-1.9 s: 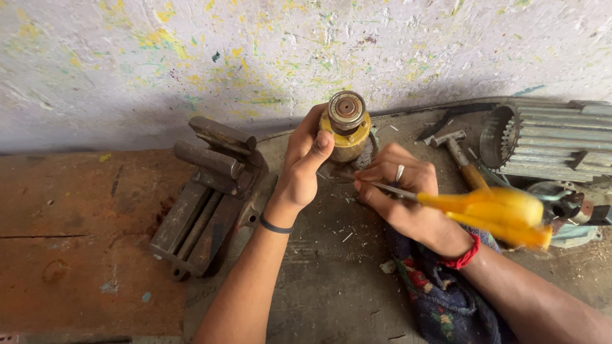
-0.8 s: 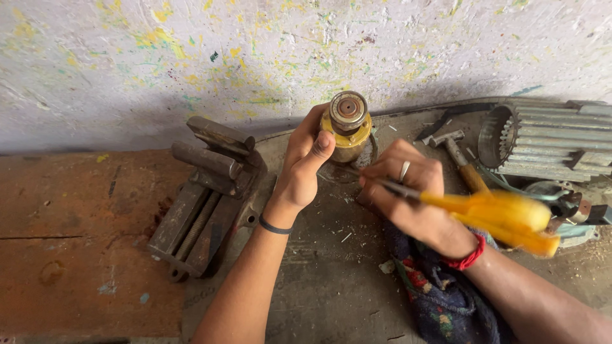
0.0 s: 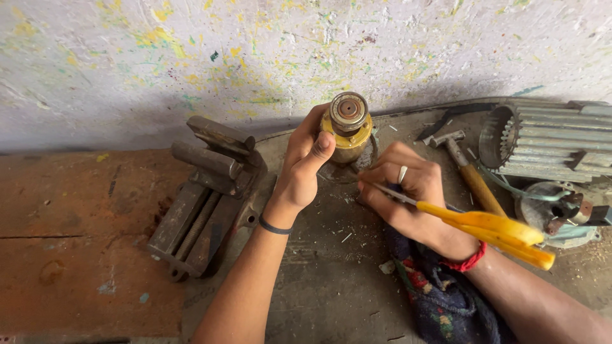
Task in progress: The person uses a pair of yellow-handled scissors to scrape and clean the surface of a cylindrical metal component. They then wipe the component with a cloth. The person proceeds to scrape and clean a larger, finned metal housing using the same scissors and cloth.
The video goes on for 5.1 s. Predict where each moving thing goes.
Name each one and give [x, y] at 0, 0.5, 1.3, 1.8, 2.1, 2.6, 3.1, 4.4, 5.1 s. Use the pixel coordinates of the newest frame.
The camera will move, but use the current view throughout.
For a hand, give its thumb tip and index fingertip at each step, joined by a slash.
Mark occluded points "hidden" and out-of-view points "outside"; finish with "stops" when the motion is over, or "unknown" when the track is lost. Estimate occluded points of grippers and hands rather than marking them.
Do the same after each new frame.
yellow-handled scissors: [453, 218] [460, 207] [455, 218] [465, 190] [454, 219] [466, 194] stops
right hand: [364, 189]/[363, 177] [364, 183]/[365, 175] [362, 190]/[363, 184] [369, 180]/[370, 173] [364, 189]/[364, 181] [372, 185]/[370, 182] [373, 179]/[376, 175] [371, 185]/[371, 181] [367, 183]/[371, 181]

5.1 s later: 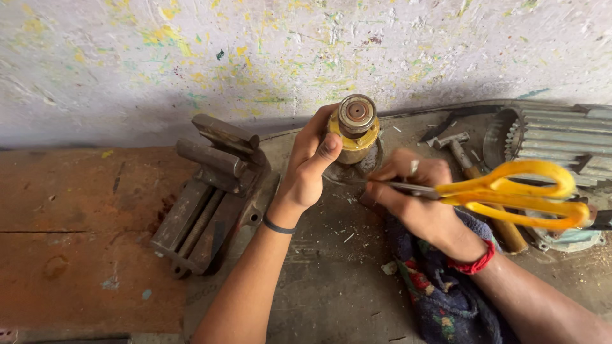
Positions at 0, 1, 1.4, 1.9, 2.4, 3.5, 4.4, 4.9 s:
yellow-handled scissors: [471, 193] [478, 189] [478, 195] [476, 179] [476, 175] [438, 145] stops
cylindrical metal rotor with end cap: [354, 140] [361, 143] [357, 143] [359, 144] [357, 142] [337, 142] [361, 173] [368, 180]
left hand: [335, 137]/[352, 108] [341, 139]/[358, 110] [339, 140]/[356, 110] [340, 140]/[356, 110] [341, 139]/[356, 111] [296, 115]/[362, 135] [356, 139]/[372, 157] [395, 168]/[362, 175]
right hand: [370, 184]/[374, 182] [379, 184]/[380, 181] [383, 177]/[384, 177] [379, 182]/[381, 183] [380, 181]/[381, 178] [456, 133]/[464, 124] [384, 185]/[387, 144] [369, 199]/[371, 176]

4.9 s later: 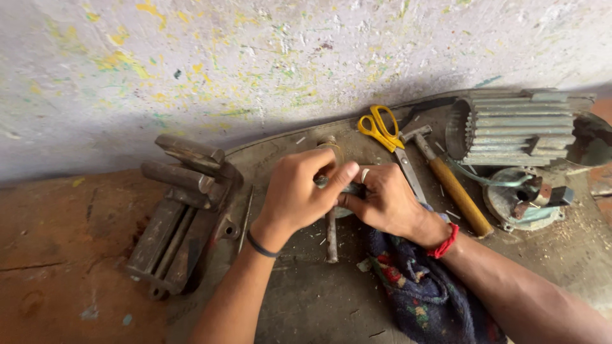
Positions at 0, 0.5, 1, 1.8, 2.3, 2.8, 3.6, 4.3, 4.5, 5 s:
cylindrical metal rotor with end cap: [331, 182] [322, 183] [279, 154] [294, 154] [319, 165] [308, 160] [307, 157] [307, 152] [298, 154] [305, 160]
dark blue patterned cloth: [421, 285] [421, 285] [418, 263] [426, 235] [421, 277] [412, 257] [412, 263] [412, 273] stops
left hand: [353, 168]/[326, 177] [325, 158]/[326, 165] [304, 148]/[282, 125] [324, 174]/[310, 143] [346, 186]/[325, 146] [335, 176]/[320, 146] [337, 173]/[319, 142] [339, 164]/[314, 142] [331, 159]/[308, 137] [340, 170]/[317, 138]
right hand: [335, 200]/[335, 177] [326, 230]/[331, 212] [369, 213]/[373, 192] [406, 145]/[410, 131] [354, 199]/[341, 177] [377, 160]/[374, 138] [372, 163]/[369, 143] [360, 206]/[369, 211] [374, 184]/[373, 187] [352, 190]/[334, 165]

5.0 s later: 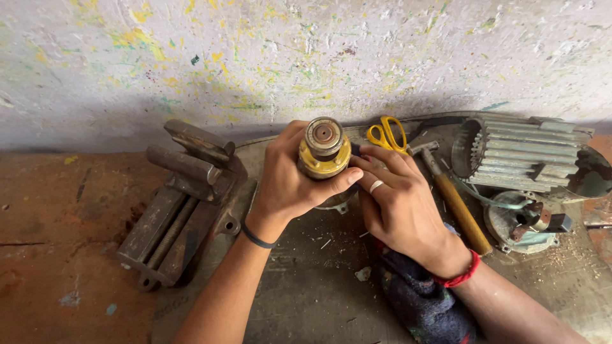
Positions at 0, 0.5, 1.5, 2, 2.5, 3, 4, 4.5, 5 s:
cylindrical metal rotor with end cap: [324, 160] [326, 160] [327, 157] [330, 158] [347, 155] [348, 156] [338, 149] [341, 155] [347, 157]
dark blue patterned cloth: [414, 282] [409, 261] [415, 254] [409, 271] [411, 279] [410, 279] [416, 280] [417, 286] [413, 286]
left hand: [360, 173]/[338, 140] [360, 172]/[337, 143] [362, 172]/[336, 139] [365, 186]/[339, 141] [364, 192]/[349, 129] [362, 186]/[350, 133] [355, 171]/[342, 125] [363, 181]/[340, 133] [369, 186]/[345, 132]
right hand: [365, 195]/[352, 168] [435, 163]/[418, 154] [421, 156]/[421, 135] [373, 168]/[374, 158] [376, 193]/[362, 180] [376, 178]/[366, 159] [384, 190]/[377, 179] [370, 209]/[360, 195] [365, 193]/[361, 175]

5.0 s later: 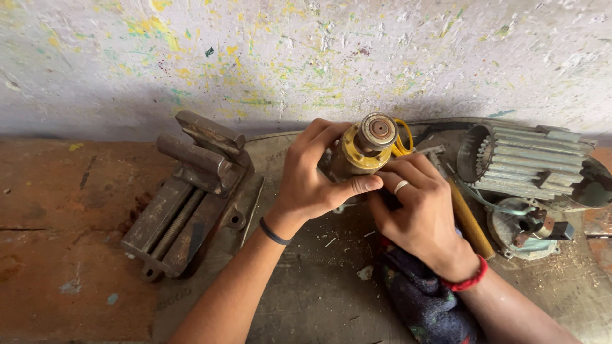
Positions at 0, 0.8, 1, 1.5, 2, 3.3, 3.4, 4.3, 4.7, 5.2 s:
cylindrical metal rotor with end cap: [361, 154] [349, 147] [355, 150] [352, 148] [358, 150] [363, 152] [362, 150] [356, 148] [368, 158] [354, 150]
dark blue patterned cloth: [421, 285] [430, 248] [421, 280] [414, 265] [410, 261] [417, 274] [417, 261] [423, 253] [421, 293] [420, 294]
left hand: [383, 183]/[360, 129] [365, 167]/[350, 128] [371, 173]/[356, 127] [368, 170]/[355, 125] [375, 174]/[359, 129] [379, 178]/[363, 129] [377, 177]/[362, 130] [374, 175]/[353, 125] [385, 188]/[361, 132] [371, 177]/[350, 127]
right hand: [374, 191]/[372, 173] [467, 156]/[468, 148] [388, 175]/[383, 159] [408, 169]/[403, 155] [407, 170]/[408, 164] [380, 203]/[366, 190] [393, 181]/[381, 164] [423, 161]/[432, 147] [377, 211]/[379, 200] [375, 209]/[365, 185]

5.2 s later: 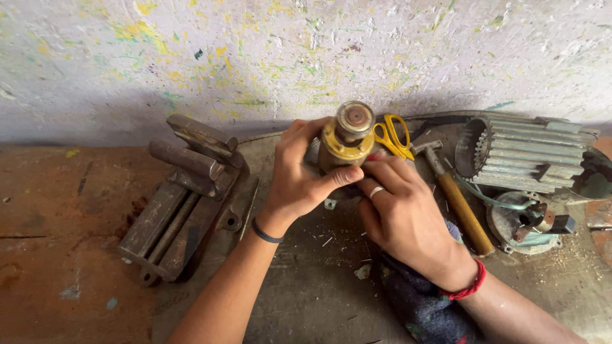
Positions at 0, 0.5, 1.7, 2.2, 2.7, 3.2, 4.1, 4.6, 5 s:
cylindrical metal rotor with end cap: [345, 148] [348, 146] [322, 145] [333, 159] [306, 133] [335, 150] [347, 161] [339, 152] [338, 149]
dark blue patterned cloth: [417, 291] [415, 289] [432, 281] [432, 281] [425, 262] [427, 299] [430, 304] [432, 309] [429, 281]
left hand: [363, 174]/[341, 124] [363, 167]/[343, 120] [330, 155]/[322, 118] [360, 193]/[344, 138] [325, 147]/[315, 119] [362, 180]/[344, 135] [376, 194]/[352, 147] [365, 178]/[346, 140] [358, 173]/[347, 136]
right hand: [369, 207]/[358, 183] [375, 192]/[363, 174] [357, 198]/[367, 159] [356, 205]/[370, 144] [394, 175]/[411, 151] [369, 203]/[357, 181] [355, 227]/[346, 211] [344, 225]/[338, 215] [392, 167]/[392, 149]

